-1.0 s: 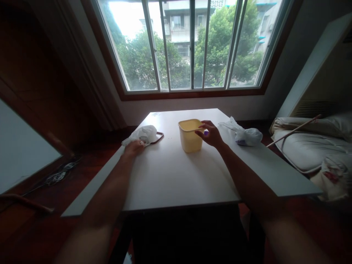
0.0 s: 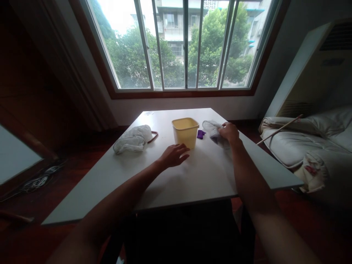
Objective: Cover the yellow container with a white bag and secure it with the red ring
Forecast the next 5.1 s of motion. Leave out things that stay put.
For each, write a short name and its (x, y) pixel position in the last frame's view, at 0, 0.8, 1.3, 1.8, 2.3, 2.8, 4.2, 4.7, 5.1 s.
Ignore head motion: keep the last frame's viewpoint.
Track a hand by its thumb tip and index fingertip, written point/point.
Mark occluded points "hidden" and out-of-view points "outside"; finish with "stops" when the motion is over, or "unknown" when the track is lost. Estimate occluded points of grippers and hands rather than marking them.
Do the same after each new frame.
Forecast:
white plastic bag: (217, 133) (195, 146) (176, 142) (165, 166) (190, 173) (191, 148) (183, 142) (183, 143) (187, 139)
left hand: (188, 155)/(190, 151) (186, 143)/(185, 136) (181, 145)/(179, 144) (181, 146)/(180, 146) (183, 141)/(181, 140) (170, 134)/(168, 135) (164, 131)/(164, 129) (158, 129)/(158, 127) (189, 139)/(193, 142)
right hand: (219, 130)/(221, 127) (202, 144)/(200, 144) (193, 142)/(191, 143) (190, 144)/(189, 142) (193, 138)/(191, 140) (196, 139)/(197, 137) (203, 123)/(204, 127) (204, 126)/(204, 127) (187, 142)/(187, 139)

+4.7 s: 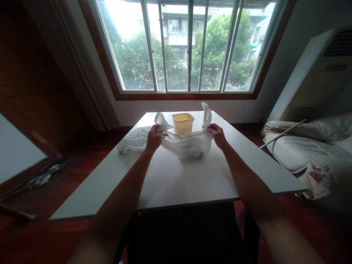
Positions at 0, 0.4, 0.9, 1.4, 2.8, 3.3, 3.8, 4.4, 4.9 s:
yellow plastic container: (183, 125) (183, 125) (183, 125) (185, 124) (181, 140) (180, 137) (180, 136) (186, 137) (186, 137)
white plastic bag: (188, 144) (191, 140) (198, 143) hidden hidden (178, 130) (183, 118) (200, 136) (203, 143)
left hand: (163, 130)/(162, 128) (194, 140)/(198, 143) (182, 128)/(170, 118) (185, 129)/(174, 118) (183, 146)/(175, 131) (183, 146)/(175, 129) (181, 146)/(174, 126) (182, 137)/(186, 135) (182, 136)/(182, 133)
right hand: (208, 127)/(208, 128) (191, 143)/(191, 140) (207, 140)/(208, 142) unknown

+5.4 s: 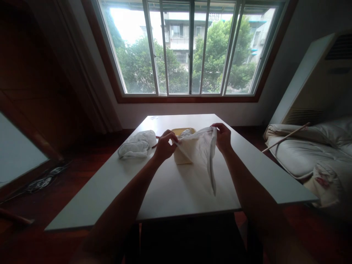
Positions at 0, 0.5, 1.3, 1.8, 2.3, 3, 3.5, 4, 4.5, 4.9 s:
white plastic bag: (198, 147) (201, 154) (194, 146) (191, 144) (194, 151) (183, 138) (183, 137) (180, 138) (177, 140) (186, 144)
left hand: (180, 141)/(177, 143) (171, 145)/(172, 148) (187, 121)/(186, 123) (176, 112)/(178, 114) (167, 133)/(168, 133) (183, 146)/(176, 133) (175, 133)/(178, 133) (151, 129)/(152, 129) (143, 127)/(146, 125) (183, 140)/(184, 137)
right hand: (212, 129)/(213, 127) (218, 128)/(213, 138) (205, 132)/(206, 132) (205, 138)/(201, 133) (206, 136)/(204, 133) (205, 133)/(202, 128) (203, 130)/(203, 132) (215, 127)/(214, 128) (217, 125)/(216, 126) (207, 131)/(203, 129)

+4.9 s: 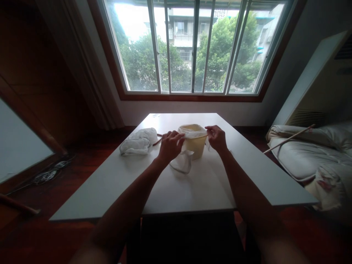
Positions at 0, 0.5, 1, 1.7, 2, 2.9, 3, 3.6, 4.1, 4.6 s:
yellow plastic container: (193, 142) (193, 142) (193, 142) (199, 141) (193, 140) (186, 138) stops
white plastic bag: (186, 143) (190, 146) (189, 143) (216, 147) (202, 148) (179, 149) (180, 150) (181, 153) stops
red rectangular ring: (158, 139) (158, 139) (158, 139) (158, 139) (158, 139) (158, 139) (158, 139) (160, 140) (160, 130) (186, 122)
left hand: (184, 138)/(185, 135) (188, 144)/(191, 144) (188, 156)/(193, 158) (189, 133)/(189, 135) (187, 142)/(178, 130) unknown
right hand: (208, 130)/(204, 128) (211, 128)/(210, 125) (208, 137)/(205, 136) (204, 134)/(200, 130) (193, 145)/(192, 146) (195, 143)/(195, 140) (196, 143)/(195, 141) (203, 144)/(202, 145) (204, 143)/(202, 144) (207, 132)/(205, 127)

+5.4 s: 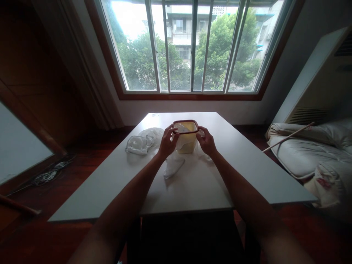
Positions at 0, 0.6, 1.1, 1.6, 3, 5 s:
left hand: (178, 135)/(178, 130) (170, 130)/(173, 131) (175, 133)/(175, 123) (179, 136)/(178, 126) (179, 135)/(178, 134) (180, 151)/(177, 139)
right hand: (198, 134)/(198, 127) (201, 133)/(197, 125) (196, 133)/(193, 132) (194, 134)/(191, 132) (198, 133)/(196, 132) unknown

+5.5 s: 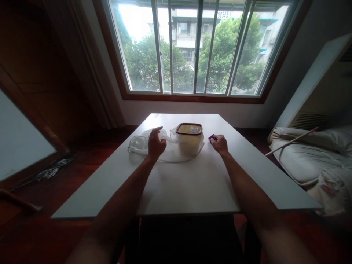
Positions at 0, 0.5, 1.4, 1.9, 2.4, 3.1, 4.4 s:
yellow plastic container: (190, 140) (190, 140) (191, 141) (187, 141) (149, 118) (146, 125) (143, 127)
white plastic bag: (183, 148) (183, 148) (185, 153) (185, 156) (151, 132) (144, 137) (142, 137)
red rectangular ring: (189, 129) (189, 129) (192, 130) (186, 131) (146, 105) (146, 117) (142, 117)
small purple object: (213, 138) (180, 142) (146, 145) stops
left hand: (164, 140)/(164, 128) (177, 138)/(178, 137) (178, 142)/(172, 129) (185, 142)/(182, 141) (148, 114)/(145, 113) (138, 125)/(140, 120) (179, 151)/(176, 154)
right hand: (211, 138)/(212, 137) (192, 145)/(190, 142) (197, 140)/(198, 137) (195, 143)/(199, 132) (196, 142)/(197, 136) (195, 144)/(195, 139) (196, 150)/(200, 153)

